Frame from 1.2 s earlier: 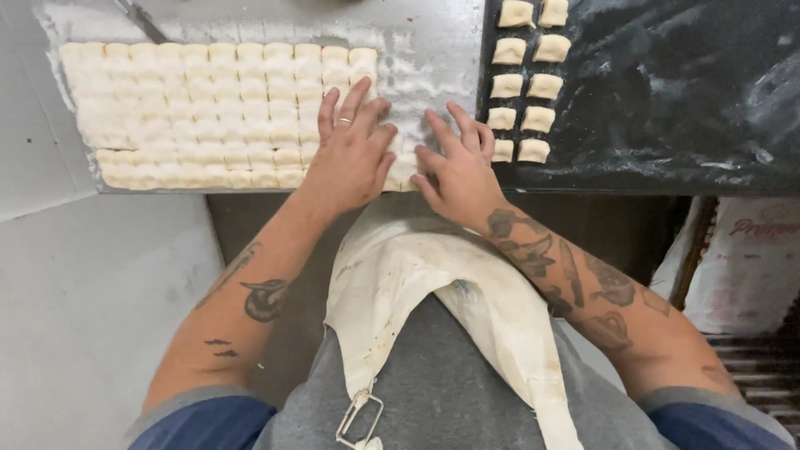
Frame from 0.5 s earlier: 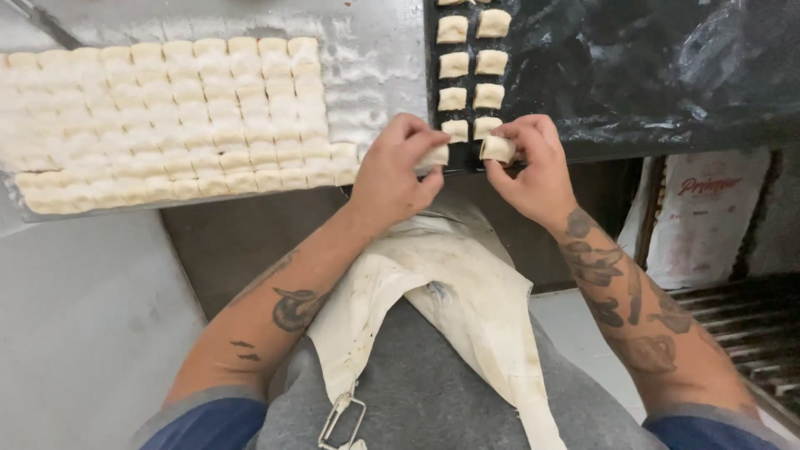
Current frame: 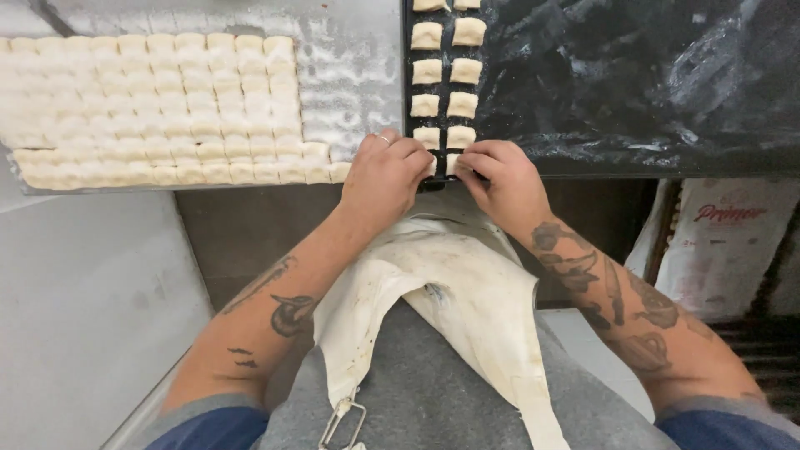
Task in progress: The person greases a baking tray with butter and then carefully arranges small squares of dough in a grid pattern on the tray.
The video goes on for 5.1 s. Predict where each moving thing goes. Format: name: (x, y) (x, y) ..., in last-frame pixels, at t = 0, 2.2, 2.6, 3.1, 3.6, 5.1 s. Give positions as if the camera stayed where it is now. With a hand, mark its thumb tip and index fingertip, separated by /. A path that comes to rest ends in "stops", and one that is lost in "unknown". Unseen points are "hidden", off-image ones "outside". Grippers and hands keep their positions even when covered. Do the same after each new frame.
left hand: (429, 169)/(429, 164) outside outside (252, 61)/(252, 36) (262, 53)/(249, 30) (267, 103)/(259, 69)
right hand: (462, 171)/(458, 160) outside outside (373, 109)/(375, 89) (295, 58)/(290, 28) (291, 102)/(287, 75)

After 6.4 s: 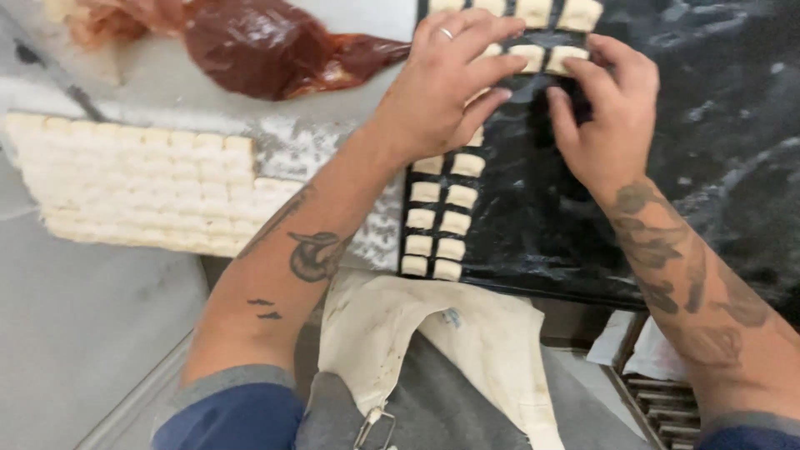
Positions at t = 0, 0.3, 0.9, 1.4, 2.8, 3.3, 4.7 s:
dough square: hidden hidden (322, 151) (522, 96) stops
dough square: hidden hidden (397, 151) (554, 98) stops
dough square: hidden hidden hidden hidden (417, 160) (510, 130) (510, 130)
dough square: hidden hidden hidden hidden (502, 166) (546, 133) (549, 133)
left hand: (509, 90)/(524, 63) (275, 158)/(277, 145) (334, 168)/(329, 131) (517, 104)/(516, 100) (415, 178)/(431, 145) (512, 139)/(506, 136) (488, 194)/(504, 170)
right hand: (555, 88)/(569, 62) (366, 174)/(365, 160) (387, 159)/(395, 128) (551, 109)/(558, 103) (492, 178)/(497, 145) (541, 142)/(546, 138) (540, 182)/(545, 159)

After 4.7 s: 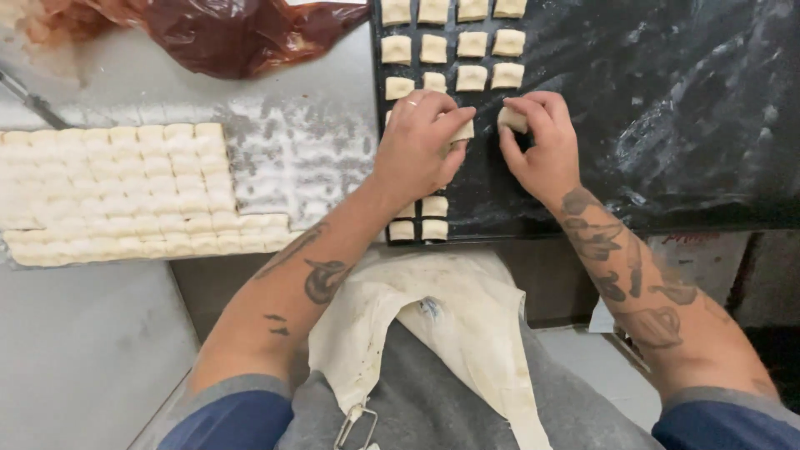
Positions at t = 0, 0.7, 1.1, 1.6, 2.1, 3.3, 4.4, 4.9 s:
dough square: (461, 130) (472, 114) stops
dough square: hidden hidden hidden (252, 219) (464, 161) (469, 153) stops
dough square: hidden hidden hidden (278, 214) (508, 153) stops
dough square: hidden hidden hidden hidden hidden (290, 217) (468, 186) (468, 186)
dough square: hidden hidden hidden hidden hidden (332, 213) (503, 182) (503, 182)
left hand: (462, 141)/(472, 112) (475, 121)/(474, 117) (329, 186)/(324, 166) (261, 227)/(255, 212) (460, 174)/(472, 146) (303, 226)/(296, 207) (336, 191)/(334, 182) (182, 157)/(170, 140)
right hand: (508, 125)/(508, 98) (502, 120)/(505, 117) (413, 185)/(407, 175) (279, 224)/(268, 204) (506, 164)/(511, 130) (322, 223)/(326, 196) (377, 195)/(380, 180) (215, 150)/(208, 133)

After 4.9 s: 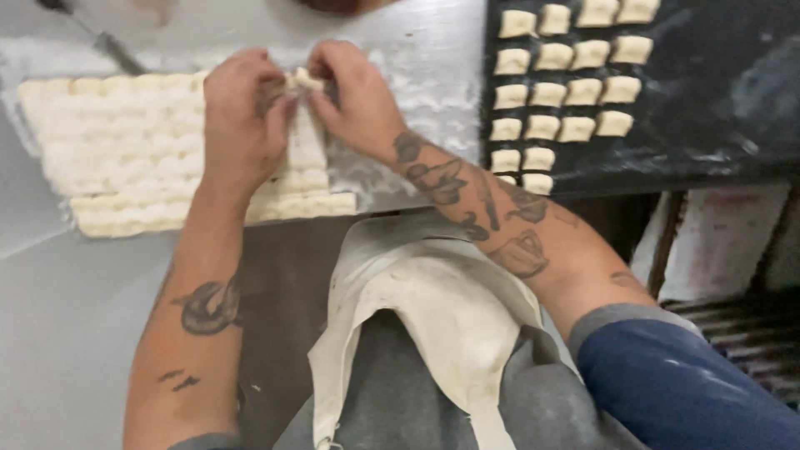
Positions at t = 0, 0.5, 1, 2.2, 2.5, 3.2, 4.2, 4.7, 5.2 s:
dough square: (288, 84) (577, 163) stops
dough square: (308, 80) (609, 157) (611, 164) stops
dough square: hidden hidden hidden (293, 148) (398, 129) (575, 184) (571, 194) stops
dough square: hidden hidden hidden (327, 141) (510, 131) (608, 180) (600, 193) stops
dough square: hidden hidden hidden hidden (357, 129) hidden (591, 82) hidden hidden
dough square: hidden hidden hidden hidden (521, 134) hidden (706, 106) outside hidden
left hand: (287, 100)/(279, 79) (562, 178)/(577, 161) (326, 110)/(326, 82) (294, 159)/(292, 129) (400, 155)/(385, 108) (559, 195)/(561, 183) (631, 101)/(652, 54) unknown
right hand: (316, 94)/(313, 73) (604, 166)/(613, 143) (431, 130)/(425, 118) (333, 152)/(326, 124) (505, 149)/(500, 102) (606, 185)/(611, 178) (678, 134)/(691, 93) outside (710, 13)/(709, 22)

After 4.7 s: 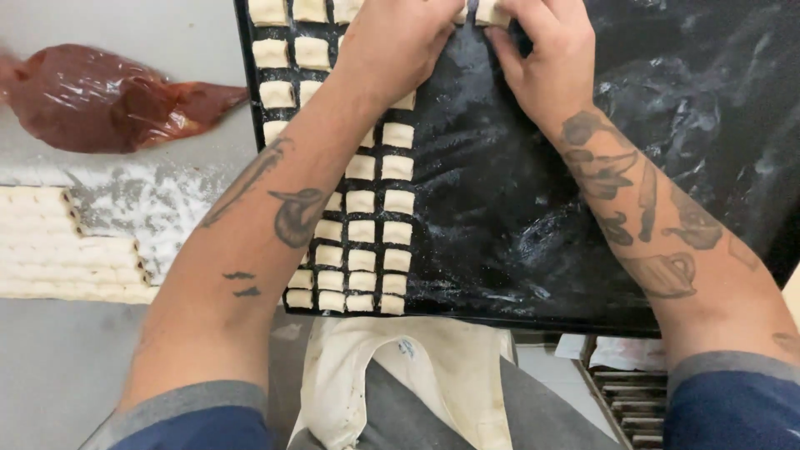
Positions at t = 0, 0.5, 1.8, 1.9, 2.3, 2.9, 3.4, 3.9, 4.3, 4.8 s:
black baking tray: (531, 125) (531, 125) (531, 125) (522, 139) (538, 134) (510, 143) (505, 150) stops
dough square: (492, 11) hidden outside stops
dough square: hidden hidden hidden hidden hidden hidden hidden (323, 140) (446, 30) outside
dough square: hidden hidden hidden hidden hidden hidden hidden (460, 119) (486, 31) outside
right hand: (499, 21)/(506, 14) (445, 177)/(448, 184) (630, 270)/(652, 261) (689, 268)/(707, 259) (542, 303)/(570, 282) (488, 310)/(517, 287) (158, 259)/(146, 249) (449, 134)/(445, 89) (481, 47)/(491, 36) (187, 294)/(180, 269)

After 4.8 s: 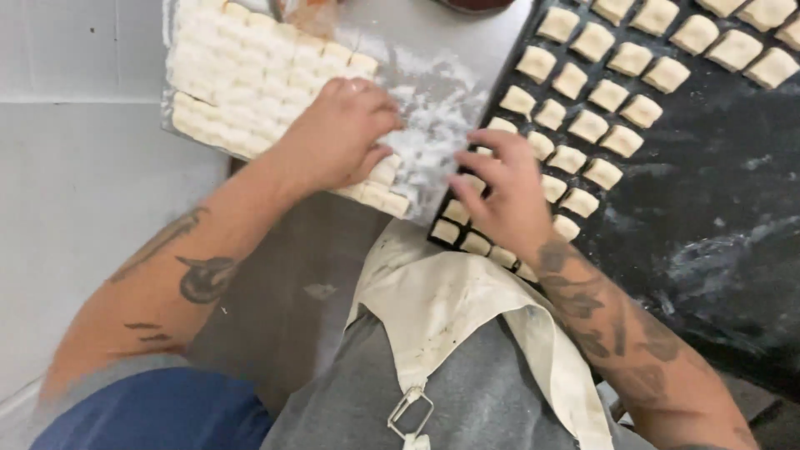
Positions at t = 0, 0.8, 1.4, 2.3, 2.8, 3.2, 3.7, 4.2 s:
dough square: hidden (521, 122) (717, 88) (701, 87) stops
dough square: hidden (617, 140) (740, 100) stops
dough square: hidden hidden hidden (367, 179) (543, 163) (680, 128) (671, 126) (671, 126)
dough square: hidden hidden hidden (383, 182) (625, 162) (708, 136) stops
left hand: (388, 155)/(401, 126) (525, 142)/(556, 103) (722, 83)/(717, 85) (362, 189)/(359, 170) (539, 186)/(582, 156) (669, 128)/(681, 125) (612, 203)/(621, 181) (365, 214)/(371, 191)
right hand: (452, 176)/(455, 155) (586, 152)/(619, 115) (727, 111)/(744, 109) (376, 188)/(383, 174) (599, 176)/(633, 139) (698, 148)/(729, 138) (640, 177)/(666, 156) (384, 218)/(388, 201)

